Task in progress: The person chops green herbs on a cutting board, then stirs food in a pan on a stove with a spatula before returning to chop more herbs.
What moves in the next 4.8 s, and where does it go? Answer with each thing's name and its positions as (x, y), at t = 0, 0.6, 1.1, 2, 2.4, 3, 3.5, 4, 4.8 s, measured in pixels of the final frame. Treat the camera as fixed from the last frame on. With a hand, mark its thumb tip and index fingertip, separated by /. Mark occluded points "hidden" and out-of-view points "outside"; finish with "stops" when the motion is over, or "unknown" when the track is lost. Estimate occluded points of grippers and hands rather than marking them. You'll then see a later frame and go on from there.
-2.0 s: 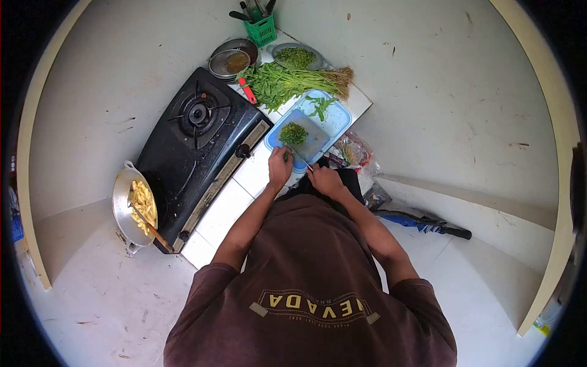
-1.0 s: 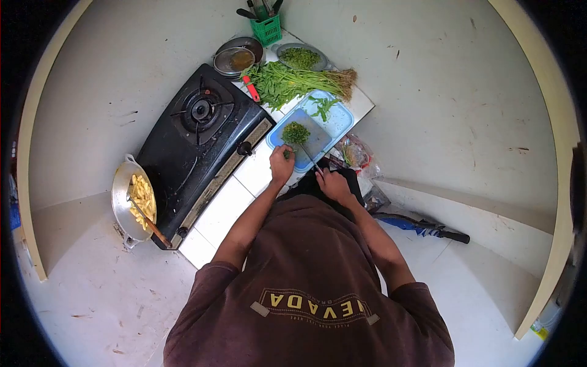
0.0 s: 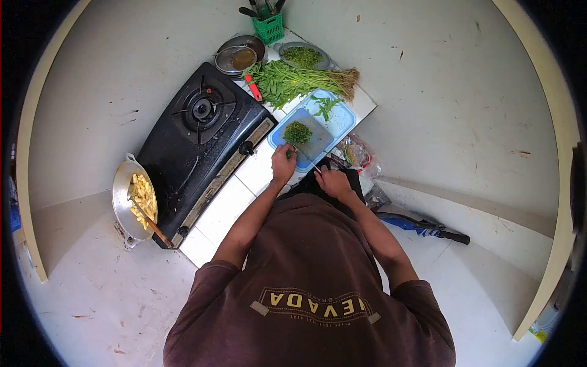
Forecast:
small bunch of green herb stems: (290, 153) (290, 153) (289, 154) (289, 154) (289, 154) (278, 162) (283, 156) (290, 155) (288, 156)
right hand: (316, 173)/(325, 173) (316, 173)/(325, 173) (316, 172)/(325, 171) (315, 173)/(324, 173) (311, 170)/(319, 168) (313, 171)/(322, 169) (310, 163)/(318, 162) (313, 172)/(321, 171) (307, 166)/(316, 167)

